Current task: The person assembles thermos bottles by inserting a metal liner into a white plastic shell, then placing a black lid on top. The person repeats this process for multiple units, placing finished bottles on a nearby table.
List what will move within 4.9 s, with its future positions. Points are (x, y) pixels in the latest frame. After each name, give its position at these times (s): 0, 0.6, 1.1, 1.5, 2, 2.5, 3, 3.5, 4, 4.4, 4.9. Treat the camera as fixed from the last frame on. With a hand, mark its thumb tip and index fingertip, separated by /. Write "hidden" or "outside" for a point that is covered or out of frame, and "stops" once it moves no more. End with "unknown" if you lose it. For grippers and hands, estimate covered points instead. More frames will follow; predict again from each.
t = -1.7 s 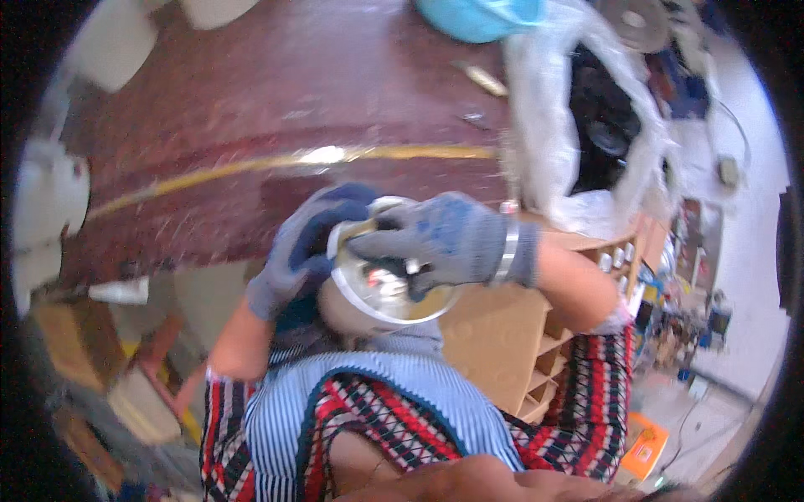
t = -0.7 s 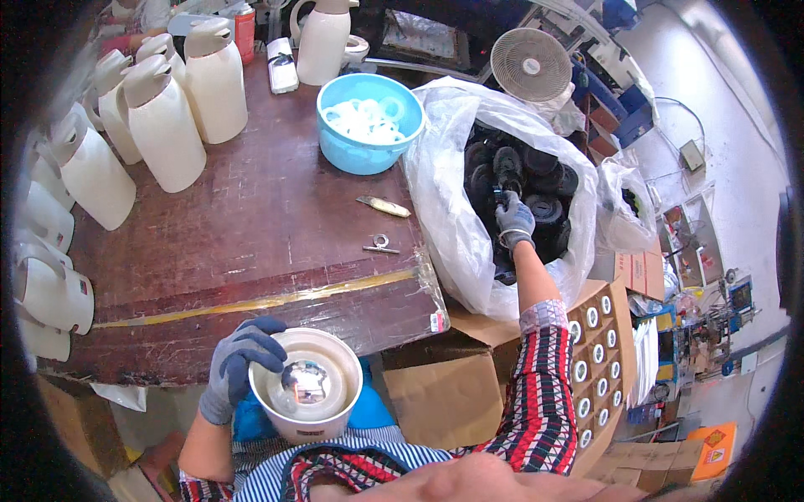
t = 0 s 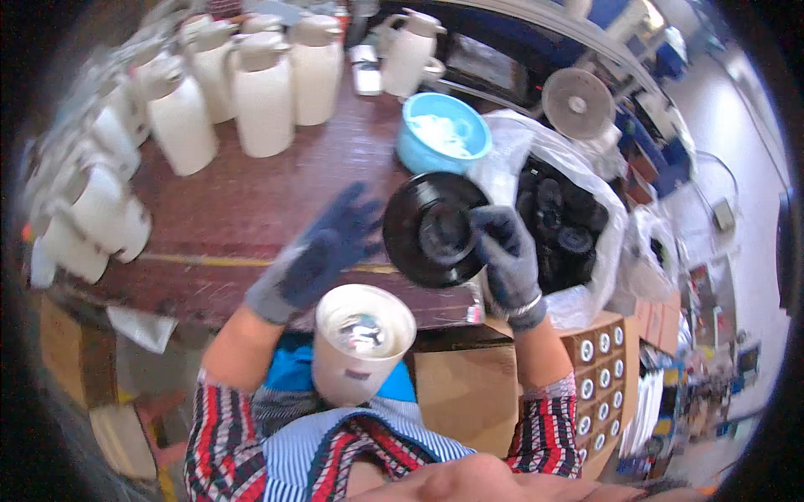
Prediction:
black round lid: (438, 230) (387, 254) (393, 329) (392, 310) (376, 318) (368, 322) (370, 326) (368, 329) (369, 326) (372, 327) (378, 325)
left hand: (343, 237)/(361, 196) (385, 315)/(409, 270) (360, 311)/(391, 280) (365, 328)/(386, 289) (358, 351)/(370, 320) (346, 334)/(362, 322) (344, 315)/(360, 286) (323, 290)/(340, 279) (313, 275)/(340, 273) (362, 295)/(384, 288) (338, 291)/(361, 279)
right hand: (482, 237)/(483, 214) (382, 279)/(379, 226) (431, 309)/(427, 259) (446, 285)/(406, 275) (430, 304)/(386, 300) (401, 352)/(382, 316) (384, 400)/(381, 346) (392, 398)/(383, 366) (390, 410)/(381, 369) (363, 422)/(352, 385) (389, 393)/(385, 365)

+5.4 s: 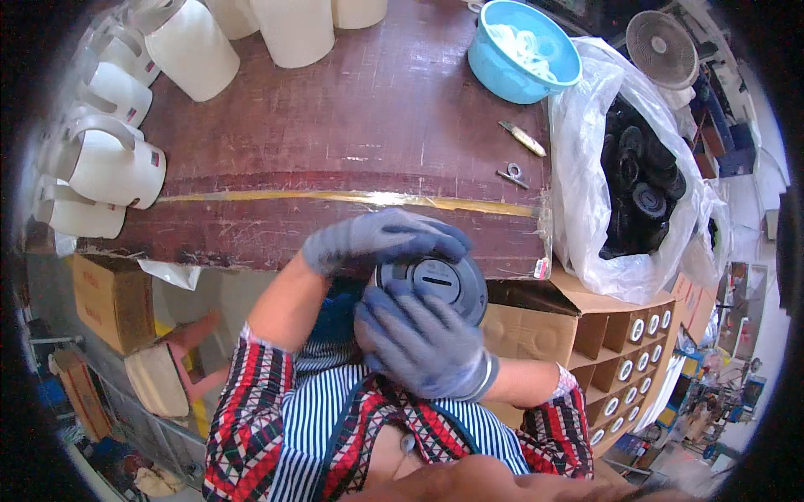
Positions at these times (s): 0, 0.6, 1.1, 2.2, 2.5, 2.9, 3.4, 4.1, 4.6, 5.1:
white thermos shell: (396, 314) (404, 306) (405, 302) (405, 313) (404, 304) (404, 303) (425, 315) (419, 330) (423, 346) (246, 345)
black round lid: (431, 286) (428, 285) (426, 278) (439, 280) (436, 255) (444, 259) (480, 280) (485, 308) (500, 340) hidden
small metal ring key: (513, 174) (513, 174) (513, 174) (515, 224) (515, 241) (443, 258) (487, 264) (488, 304) (512, 308) (497, 186)
left hand: (431, 262)/(460, 250) (440, 232)/(471, 253) (424, 254)/(458, 251) (369, 332)/(374, 269) (378, 377)/(353, 312) (362, 367)/(351, 305) (384, 386)/(381, 325) (354, 381)/(368, 335) (356, 372)/(359, 354) (212, 256)/(198, 226)
right hand: (386, 372)/(371, 336) (367, 380)/(343, 337) (392, 418)/(328, 359) (476, 271)/(488, 224) (511, 256)/(507, 241) (466, 263)/(449, 250) (485, 261)/(492, 258) (499, 309)/(495, 296) (514, 296)/(519, 291) (501, 193)/(505, 174)

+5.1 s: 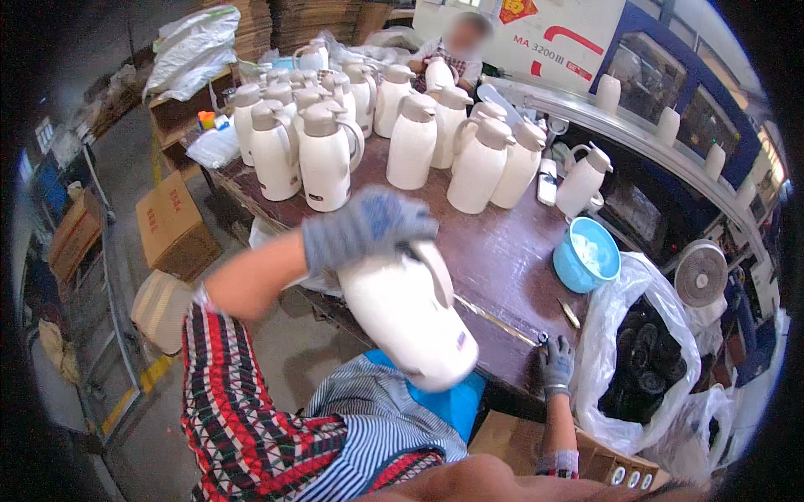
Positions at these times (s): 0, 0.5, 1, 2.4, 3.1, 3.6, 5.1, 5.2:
white thermos shell: (404, 307) (379, 174) (369, 133) (369, 141) stops
small metal ring key: (543, 339) (543, 340) (543, 336) (558, 314) stops
white thermos shell: (411, 144) (411, 144) (411, 144) (447, 385) (447, 364) (472, 364) (466, 346) (465, 346)
shiny metal liner: hidden hidden hidden outside outside (634, 340) (481, 354) (481, 354)
left hand: (410, 258)/(419, 238) (401, 182)/(406, 177) (386, 148)/(386, 132) (446, 345)/(447, 341) (449, 296)/(457, 302) (547, 257)/(574, 289) (457, 345)/(476, 328) (456, 345)/(476, 328)
right hand: (542, 350)/(549, 336) (541, 356)/(544, 342) (541, 351)/(544, 338) (501, 354)/(504, 338) outside (631, 407)/(671, 380) (483, 381)/(474, 341) (484, 381)/(474, 342)

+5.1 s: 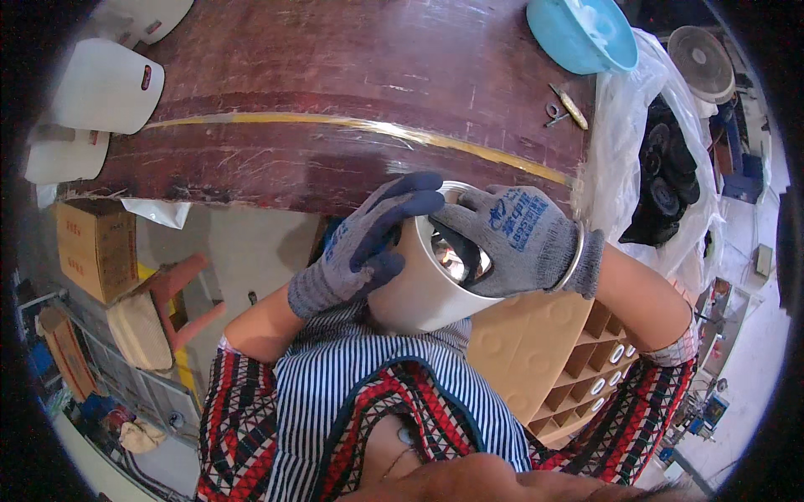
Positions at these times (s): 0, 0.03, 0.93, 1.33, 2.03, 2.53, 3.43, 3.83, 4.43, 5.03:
white thermos shell: (425, 276) (424, 276) (440, 273) (438, 272) (441, 275) (440, 275) (447, 257) (432, 276) stops
shiny metal liner: (457, 255) (457, 255) (462, 262) (456, 263) (441, 249) (448, 244) (486, 252) (476, 252) (476, 252) hidden
black round lid: hidden hidden hidden hidden hidden hidden hidden (623, 157) (584, 171) (484, 220)
left hand: (408, 268)/(434, 201) (408, 268)/(435, 201) (415, 264)/(433, 218) (414, 269)/(429, 222) (408, 262)/(424, 208) (413, 256)/(429, 211) (420, 221)/(422, 232) (599, 179)/(597, 110) (520, 219)/(610, 186) (451, 264)/(488, 204)
right hand: (470, 281)/(437, 210) (471, 280)/(438, 211) (480, 292)/(444, 227) (476, 295)/(437, 230) (438, 264)/(447, 218) (455, 266)/(439, 222) (608, 187)/(620, 185) (646, 155)/(660, 112) (569, 168)/(550, 111) (511, 247)/(503, 195)

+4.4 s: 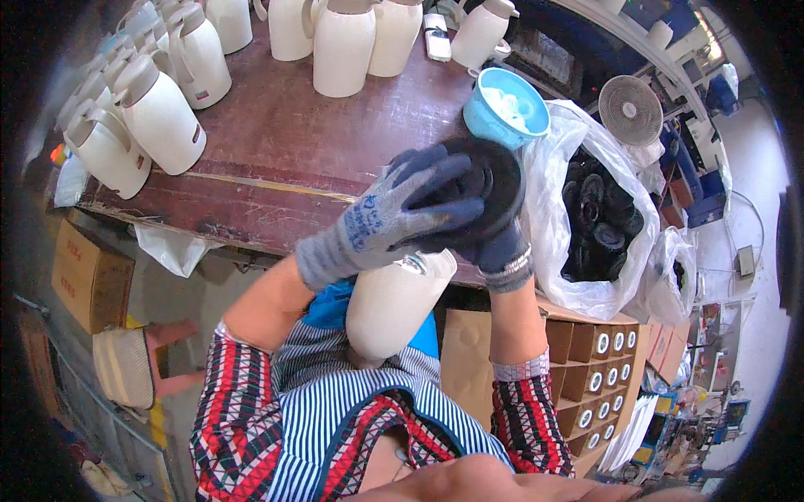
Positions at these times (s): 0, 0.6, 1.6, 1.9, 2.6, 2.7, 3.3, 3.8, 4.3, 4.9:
black round lid: (467, 191) (421, 246) (412, 255) (409, 259) (409, 262) (406, 263) (408, 261) (407, 258) (405, 257) (415, 252)
left hand: (435, 228)/(471, 185) (399, 272)/(422, 234) (404, 206)/(419, 214) (387, 225)/(407, 226) (365, 259)/(387, 247) (374, 239)/(391, 229) (356, 226)/(374, 227) (372, 211)/(397, 225) (363, 222)/(389, 224) (397, 238)/(419, 234)
right hand: (461, 194)/(448, 166) (442, 262)/(436, 235) (359, 373)/(340, 322) (388, 347)/(388, 292) (430, 296)/(422, 276) (402, 334)/(385, 321) (429, 313)/(438, 278) (378, 354)/(373, 301) (394, 344)/(397, 286) (384, 328)/(381, 271)

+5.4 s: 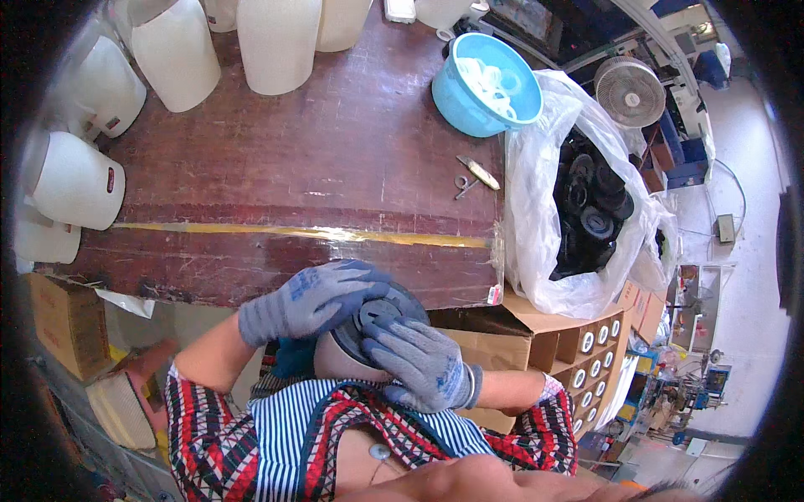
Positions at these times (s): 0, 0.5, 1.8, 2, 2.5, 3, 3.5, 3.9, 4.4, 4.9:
small metal ring key: (465, 186) hidden (457, 405) (452, 377) (437, 307) (424, 244) (448, 208) (465, 183) stops
white thermos shell: (356, 345) (360, 341) (387, 386) (394, 400) (357, 430) (107, 229) (108, 109) (116, 93) stops
black round lid: (381, 323) (382, 307) (463, 384) (464, 420) hidden hidden hidden hidden hidden hidden
white thermos shell: (279, 43) (279, 43) (279, 43) (279, 43) (279, 43) (279, 43) (279, 43) (283, 21) (372, 281) (360, 339)
left hand: (356, 309)/(383, 287) (333, 257)/(377, 262) (362, 346)/(363, 319) (379, 347)/(376, 308) (309, 403)/(313, 392) (129, 172)/(140, 164) (136, 87)/(139, 82) outside (233, 243)/(250, 187) (289, 338)/(304, 252)
right hand: (385, 392)/(372, 345) (425, 302)/(440, 251) (463, 405)/(466, 393) (465, 413)/(468, 412) (437, 394)/(433, 388) (432, 246)/(434, 243) (453, 185)/(457, 174) (435, 220)/(446, 192) (436, 398)/(508, 361) (316, 319)/(329, 291)

